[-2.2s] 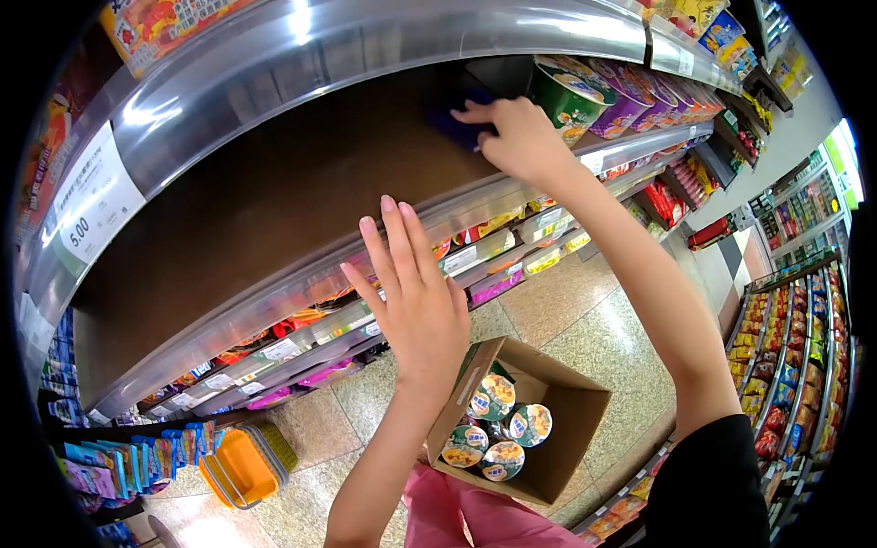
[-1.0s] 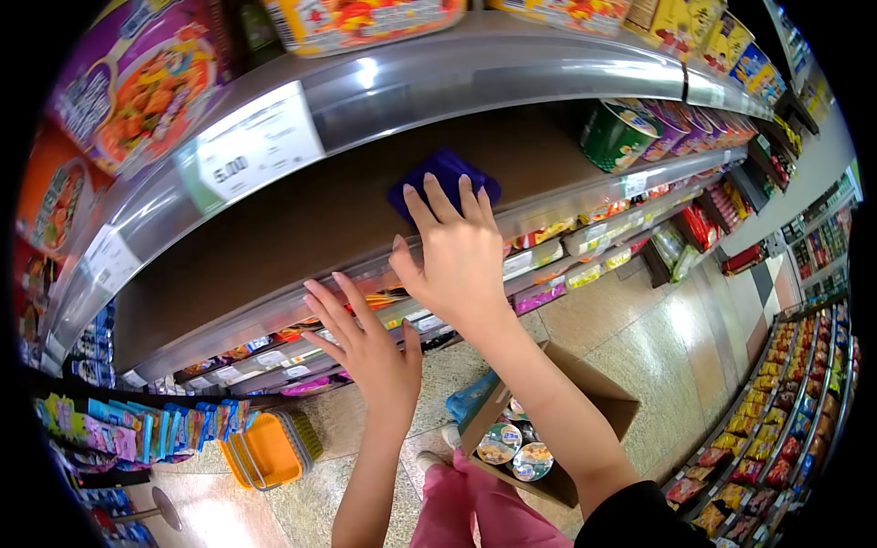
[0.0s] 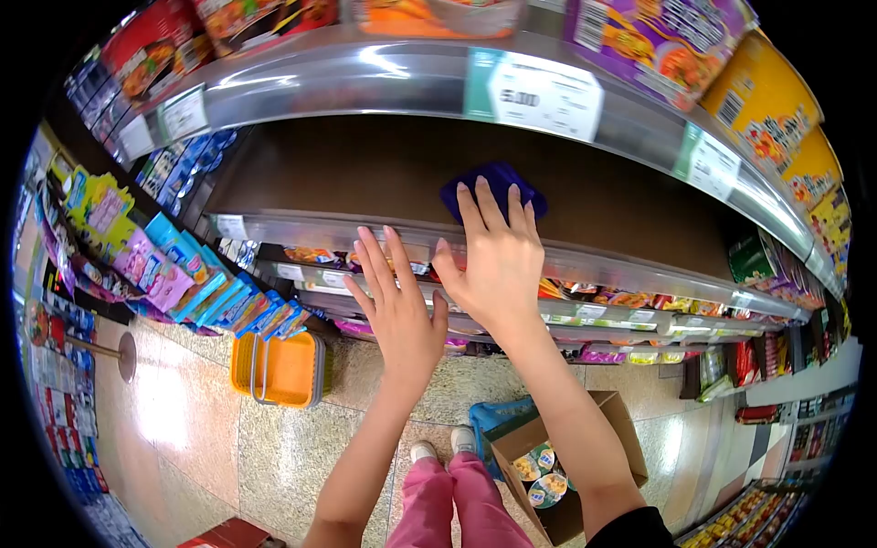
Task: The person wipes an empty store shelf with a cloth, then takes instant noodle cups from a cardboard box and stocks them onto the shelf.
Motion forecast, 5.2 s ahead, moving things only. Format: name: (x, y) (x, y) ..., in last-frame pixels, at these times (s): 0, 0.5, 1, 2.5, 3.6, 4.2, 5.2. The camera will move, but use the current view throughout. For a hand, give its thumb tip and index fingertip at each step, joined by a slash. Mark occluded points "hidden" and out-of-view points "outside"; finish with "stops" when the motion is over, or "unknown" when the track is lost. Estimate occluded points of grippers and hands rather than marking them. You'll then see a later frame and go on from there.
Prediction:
purple cloth: (493, 196) (340, 183) (243, 183) (279, 289) (345, 411) (332, 424) (236, 240)
left hand: (432, 294)/(386, 232) (342, 300)/(279, 250) (292, 318)/(230, 275) (268, 381)/(197, 335) (304, 392)/(279, 373) (346, 437)/(336, 398) (255, 396)/(245, 370)
right hand: (446, 244)/(470, 188) (314, 235)/(323, 180) (230, 228)/(232, 185) (301, 303)/(293, 257) (372, 413)/(354, 381) (340, 432)/(307, 398) (246, 264)/(238, 261)

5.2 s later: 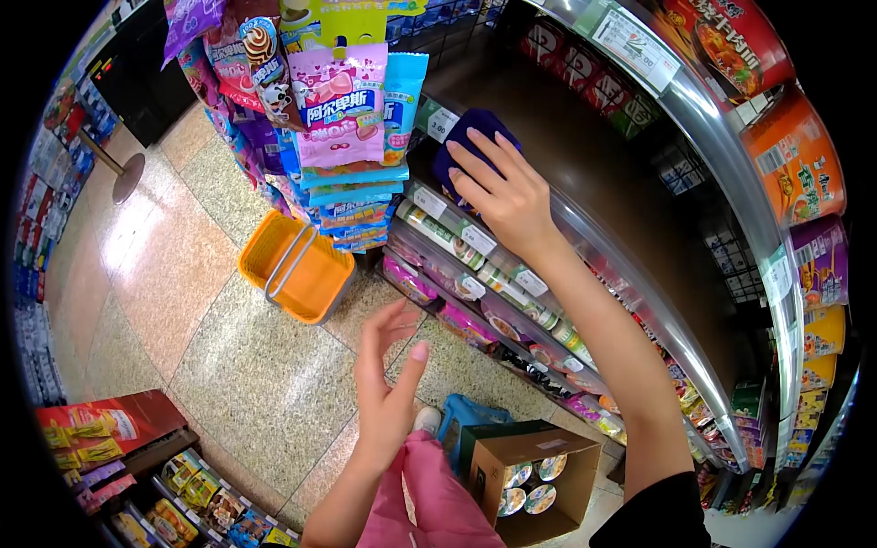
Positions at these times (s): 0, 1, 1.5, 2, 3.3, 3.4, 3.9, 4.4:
purple cloth: (474, 155) (576, 230) (632, 290) (671, 339) (718, 414) (720, 418) (724, 426) (716, 409)
left hand: (423, 345)/(405, 303) (513, 354)/(504, 319) (595, 373)/(594, 336) (640, 393)/(657, 353) (676, 408)/(709, 385) (674, 408)/(709, 385) (669, 400)/(707, 373) (661, 396)/(701, 365)
right hand: (466, 185)/(464, 178) (567, 263)/(560, 240) (619, 317)/(619, 297) (658, 358)/(663, 340) (710, 427)/(718, 414) (712, 432)/(721, 416) (711, 439)/(737, 427) (699, 416)/(727, 404)

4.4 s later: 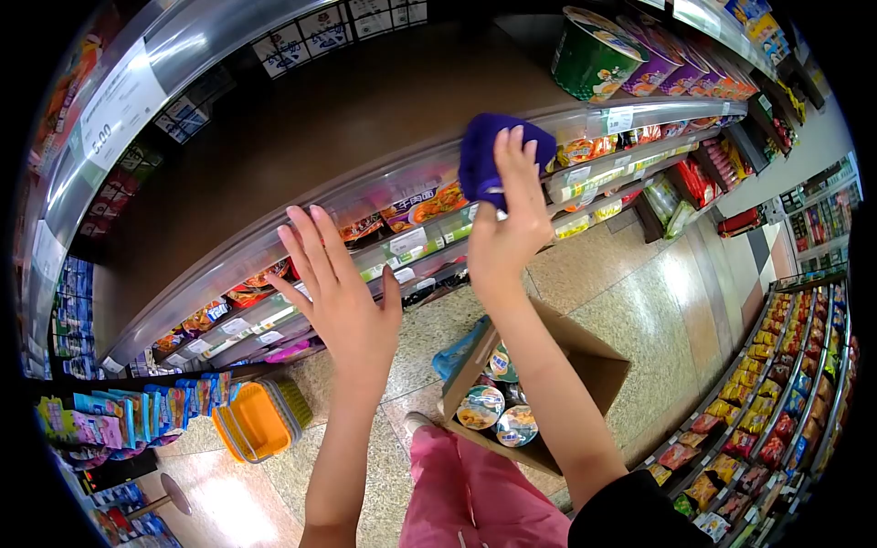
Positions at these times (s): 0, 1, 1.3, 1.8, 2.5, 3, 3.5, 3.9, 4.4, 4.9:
purple cloth: (503, 159) (310, 225) (228, 273) (147, 334) (117, 365) (208, 405) (230, 414) (235, 416) (257, 406) (344, 440)
left hand: (380, 272)/(317, 209) (251, 396)/(191, 372) (229, 424)/(180, 405) (199, 454)/(160, 446) (189, 487)/(158, 485) (133, 407)/(107, 392) (135, 394)/(109, 369) (136, 392)/(111, 369) (203, 430)/(193, 411) (332, 452)/(308, 431)
right hand: (496, 200)/(506, 131) (322, 270)/(274, 217) (235, 305)/(187, 286) (150, 352)/(130, 352) (124, 376)/(110, 384) (216, 410)/(194, 422) (243, 420)/(213, 426) (253, 424)/(217, 426) (243, 417)/(242, 396) (356, 433)/(349, 420)

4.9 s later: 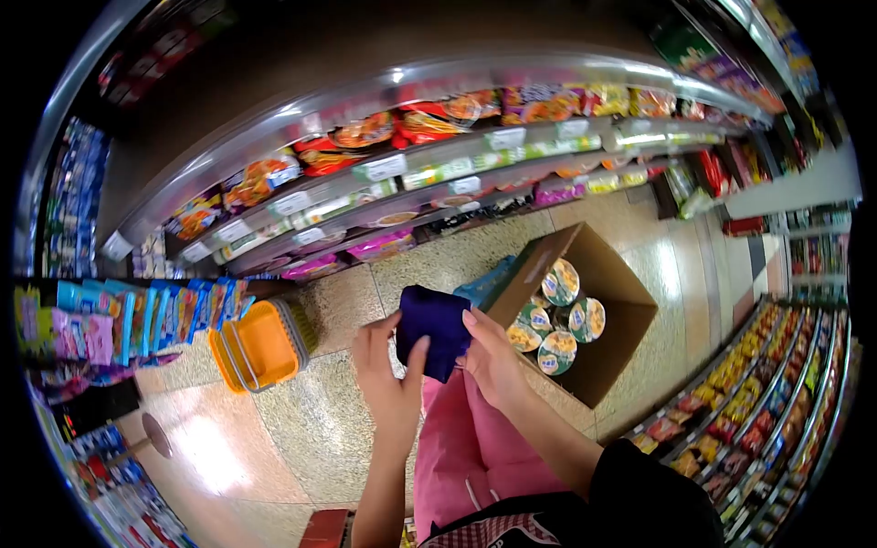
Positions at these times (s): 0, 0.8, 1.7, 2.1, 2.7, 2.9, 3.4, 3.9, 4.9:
purple cloth: (433, 330) (614, 357) (607, 373) stops
green instant noodle cup: (585, 319) (585, 319) (585, 319) (585, 319) (586, 319) (580, 319) (615, 313) (750, 346) (817, 294)
left hand: (425, 341)/(397, 314) (621, 346)/(612, 331) (610, 370)/(616, 349) (617, 387)/(626, 372) (583, 331)/(581, 308) (580, 326)/(571, 303) (606, 340)/(604, 292) (735, 391)/(789, 321) unknown
right hand: (463, 313)/(445, 304) (662, 358)/(650, 353) (629, 386)/(643, 379) (621, 387)/(630, 375) (603, 345)/(617, 330) (594, 338)/(605, 324) (640, 342)/(656, 313) (759, 413)/(794, 358) (804, 397)/(845, 308)

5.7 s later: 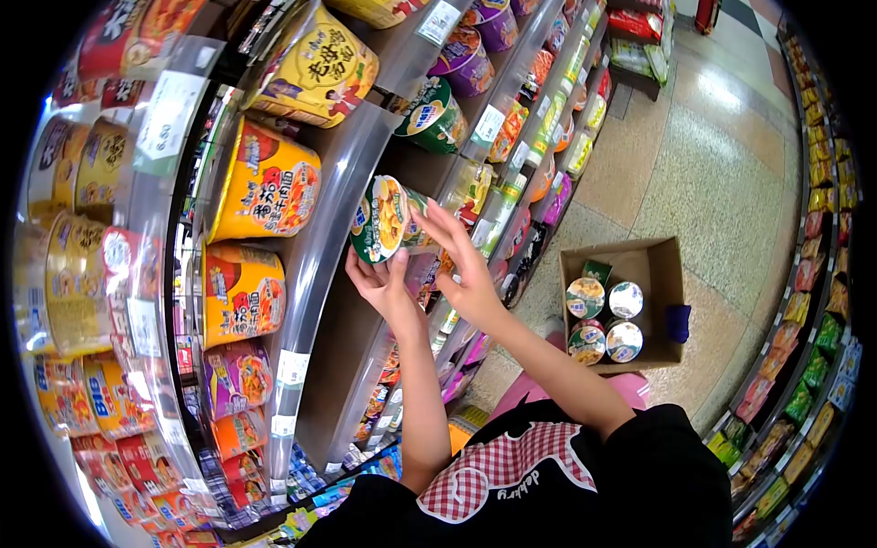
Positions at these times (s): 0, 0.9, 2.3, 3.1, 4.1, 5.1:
green instant noodle cup: (391, 221) (393, 190) (384, 173) stops
green instant noodle cup: (585, 297) (585, 297) (585, 297) (586, 297) (608, 277) (694, 482)
left hand: (401, 249)/(359, 238) (416, 228)/(367, 214) (459, 251)/(421, 219) (585, 319)/(585, 320) (612, 330)/(584, 290) outside/(662, 515)
right hand: (446, 275)/(432, 203) (430, 229)/(415, 164) (477, 236)/(479, 185) (608, 301)/(606, 275) (655, 301)/(651, 251) unknown

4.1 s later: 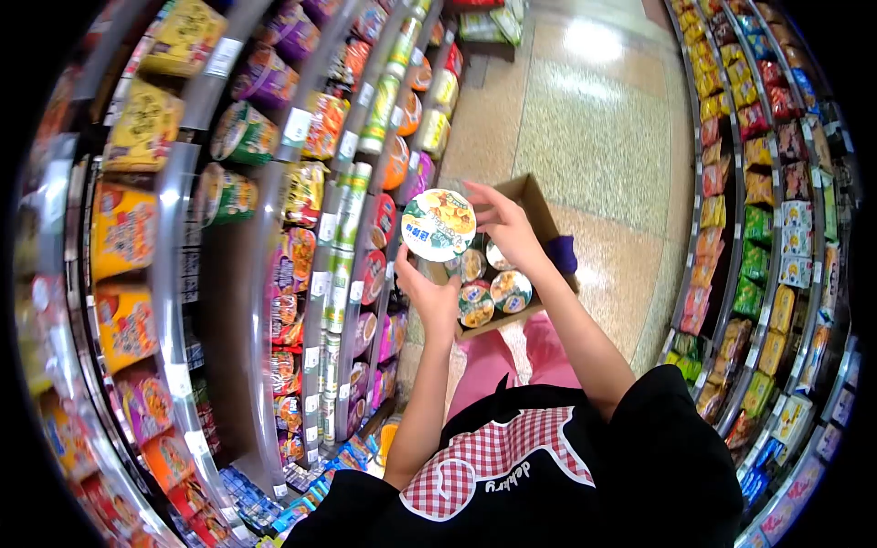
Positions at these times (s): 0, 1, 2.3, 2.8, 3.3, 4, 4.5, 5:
green instant noodle cup: (438, 226) (458, 475) (405, 388) (311, 291) (277, 231) (247, 200) (233, 196) (219, 201)
left hand: (454, 275)/(408, 244) outside/(288, 411) (414, 450)/(317, 354) (309, 340)/(276, 323) (288, 288)/(268, 280) (257, 241)/(238, 234) (246, 237)/(227, 230) (231, 235)/(215, 228)
right hand: (487, 232)/(464, 185) (569, 513)/(713, 353) (501, 425)/(504, 311) (336, 374)/(345, 219) (291, 280)/(289, 178) (255, 232)/(261, 165) (237, 231)/(238, 163) (225, 229)/(226, 169)

